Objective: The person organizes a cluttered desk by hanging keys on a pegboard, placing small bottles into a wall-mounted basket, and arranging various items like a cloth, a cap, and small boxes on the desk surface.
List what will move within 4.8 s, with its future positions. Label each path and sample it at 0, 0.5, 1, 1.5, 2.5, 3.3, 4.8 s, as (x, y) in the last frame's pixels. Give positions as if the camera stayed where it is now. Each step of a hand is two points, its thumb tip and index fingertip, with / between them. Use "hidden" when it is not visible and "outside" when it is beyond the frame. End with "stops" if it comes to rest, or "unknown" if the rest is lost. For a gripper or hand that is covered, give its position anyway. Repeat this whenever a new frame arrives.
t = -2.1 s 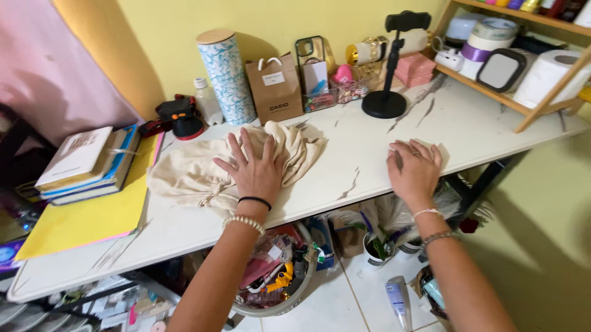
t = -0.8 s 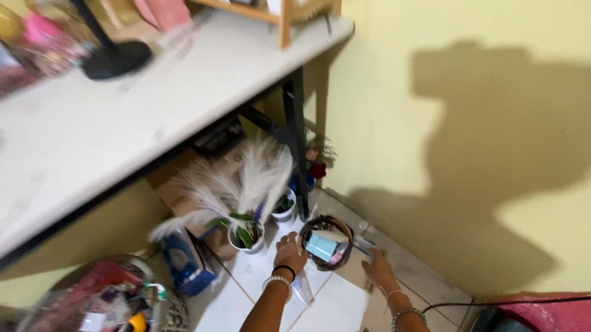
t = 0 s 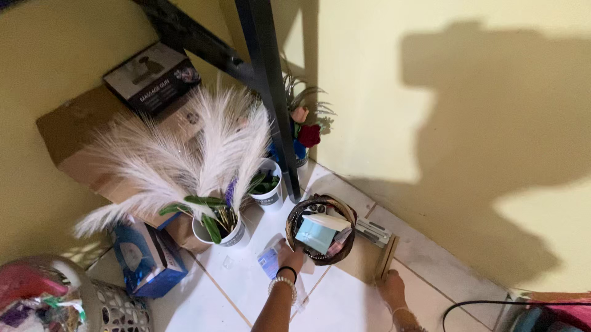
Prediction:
wicker basket of small items: (320, 230) (314, 253) (270, 257) (261, 254) (242, 278) (233, 282) (226, 303)
wooden shelf board: (362, 255) (360, 265) (352, 264) (349, 245) (364, 233) (362, 244) (374, 299)
maroon zip pouch: hidden hidden (345, 231) (345, 231) (345, 231) (345, 231) (361, 234)
left hand: (301, 242)/(286, 237) (294, 270)/(286, 257) (250, 279)/(245, 267) (241, 272)/(238, 265) (227, 302)/(225, 292) (227, 304)/(232, 304) (331, 240)/(331, 233)
right hand: (374, 272)/(387, 271) (381, 274)/(390, 280) (383, 276)/(381, 284) (386, 259)/(384, 264) (396, 256)/(401, 247) (391, 270)/(395, 265) (413, 318)/(408, 320)

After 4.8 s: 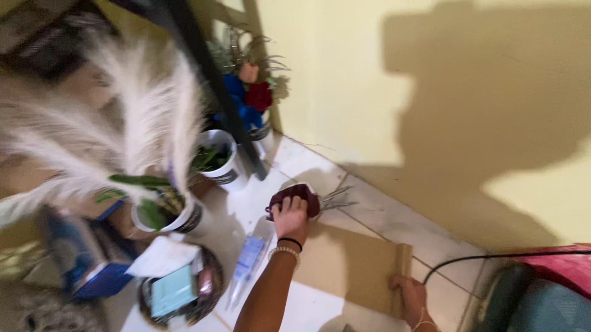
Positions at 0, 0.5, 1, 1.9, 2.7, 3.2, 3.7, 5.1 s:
wicker basket of small items: (180, 287) (180, 287) (180, 287) outside hidden hidden hidden hidden
wooden shelf board: (356, 266) (345, 229) (340, 222) (387, 224) (220, 4) outside outside outside
maroon zip pouch: (295, 201) (285, 251) (288, 235) (303, 241) hidden hidden hidden hidden
gray metal brackets: (332, 198) (320, 272) (326, 230) (396, 261) hidden hidden hidden hidden
left hand: (304, 213)/(304, 205) (321, 245)/(307, 229) (174, 301)/(147, 326) outside unknown
right hand: (398, 278)/(393, 281) (376, 254)/(376, 247) (374, 254)/(373, 243) (462, 270)/(441, 243) unknown

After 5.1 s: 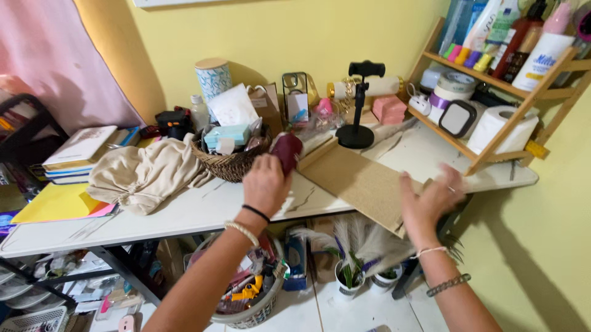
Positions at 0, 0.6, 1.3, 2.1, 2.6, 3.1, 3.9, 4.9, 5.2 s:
cream cloth: (146, 172) (146, 172) (146, 172) (152, 165) (171, 197) (158, 202) (156, 201) (162, 204) (162, 199)
maroon zip pouch: (285, 152) (268, 161) (292, 190) (292, 190) (292, 190) (292, 190) (292, 190) (274, 185) (292, 155)
gray metal brackets: (476, 183) (359, 167) (283, 144) (59, 173) (85, 164) (112, 162) (118, 161) (111, 160) (111, 160)
left hand: (289, 171)/(276, 165) (268, 166)/(255, 159) (238, 157)/(252, 179) (33, 198)/(47, 221) (88, 196)/(82, 201) (119, 188)/(103, 194) (126, 182)/(104, 180) (180, 178)/(167, 170) (175, 154)/(159, 148)
right hand: (401, 174)/(440, 165) (365, 157)/(361, 160) (278, 129)/(270, 126) (137, 190)/(119, 175) (182, 191)/(184, 192) (178, 197)/(175, 195) (177, 196)/(173, 196) (242, 205)/(255, 179) (291, 175)/(290, 153)

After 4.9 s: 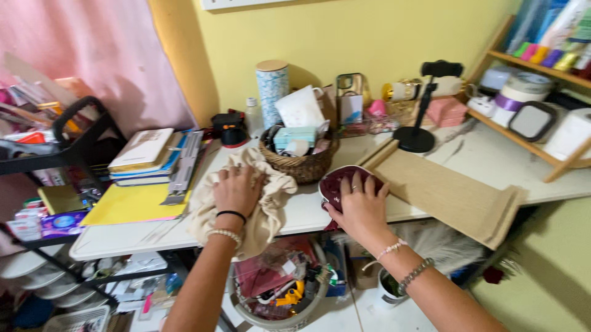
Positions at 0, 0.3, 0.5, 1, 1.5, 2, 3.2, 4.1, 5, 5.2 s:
maroon zip pouch: (349, 187) (374, 158) (451, 149) outside outside (564, 193) (438, 186) (191, 136) (144, 134) (145, 135)
left hand: (264, 178)/(250, 171) (277, 155)/(260, 149) (408, 161)/(397, 144) outside outside (589, 187)/(562, 174) (428, 187)/(417, 180) (169, 147)/(166, 144) (125, 144)/(111, 133) (132, 148)/(117, 138)
right hand: (332, 206)/(344, 182) (393, 178)/(391, 156) (449, 184)/(458, 150) outside outside outside (495, 158)/(467, 161) (244, 187)/(245, 168) (196, 172)/(202, 174) (199, 170)/(206, 174)

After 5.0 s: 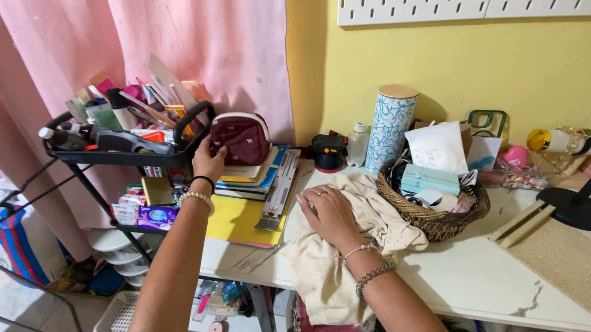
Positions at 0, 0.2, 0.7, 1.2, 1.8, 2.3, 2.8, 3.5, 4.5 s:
cream cloth: (346, 240) (346, 240) (346, 240) (346, 240) (346, 240) (346, 240) (348, 241) outside outside
wooden shelf board: (559, 258) (559, 258) (559, 258) (559, 258) outside outside outside outside outside
left hand: (223, 148)/(213, 135) (228, 152)/(216, 140) (245, 159)/(224, 135) (451, 220)/(463, 194) (566, 287)/(540, 255) (538, 271)/(510, 256) (401, 255)/(377, 238) outside outside
right hand: (300, 199)/(304, 201) (303, 197)/(307, 201) (303, 201)/(308, 199) (453, 284)/(460, 270) outside outside outside outside outside

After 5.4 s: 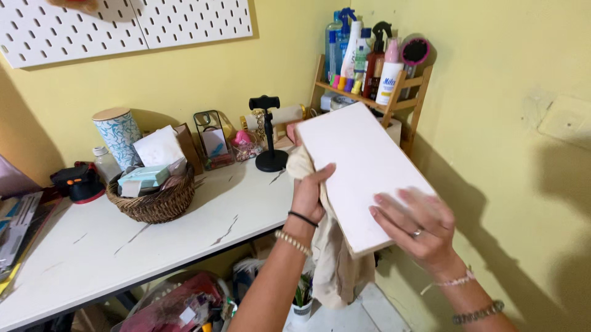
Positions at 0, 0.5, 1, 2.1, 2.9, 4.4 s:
cream cloth: (331, 242) (323, 239) (326, 190) (268, 218) (244, 232) (244, 232)
wooden shelf board: (365, 177) (374, 171) (381, 192) (342, 182) (345, 183) (323, 163)
black phone stand: (269, 135) (269, 135) (269, 135) (269, 135) (276, 129) (250, 141)
left hand: (332, 166)/(328, 153) (308, 164)/(319, 161) (377, 176)/(376, 157) (286, 176)/(279, 176) (276, 141)/(263, 138) (260, 165)/(253, 157)
right hand: (395, 212)/(382, 212) (425, 197)/(422, 187) (427, 212)/(422, 206) (344, 230)/(336, 203) (362, 227)/(339, 203) (342, 197)/(322, 183)

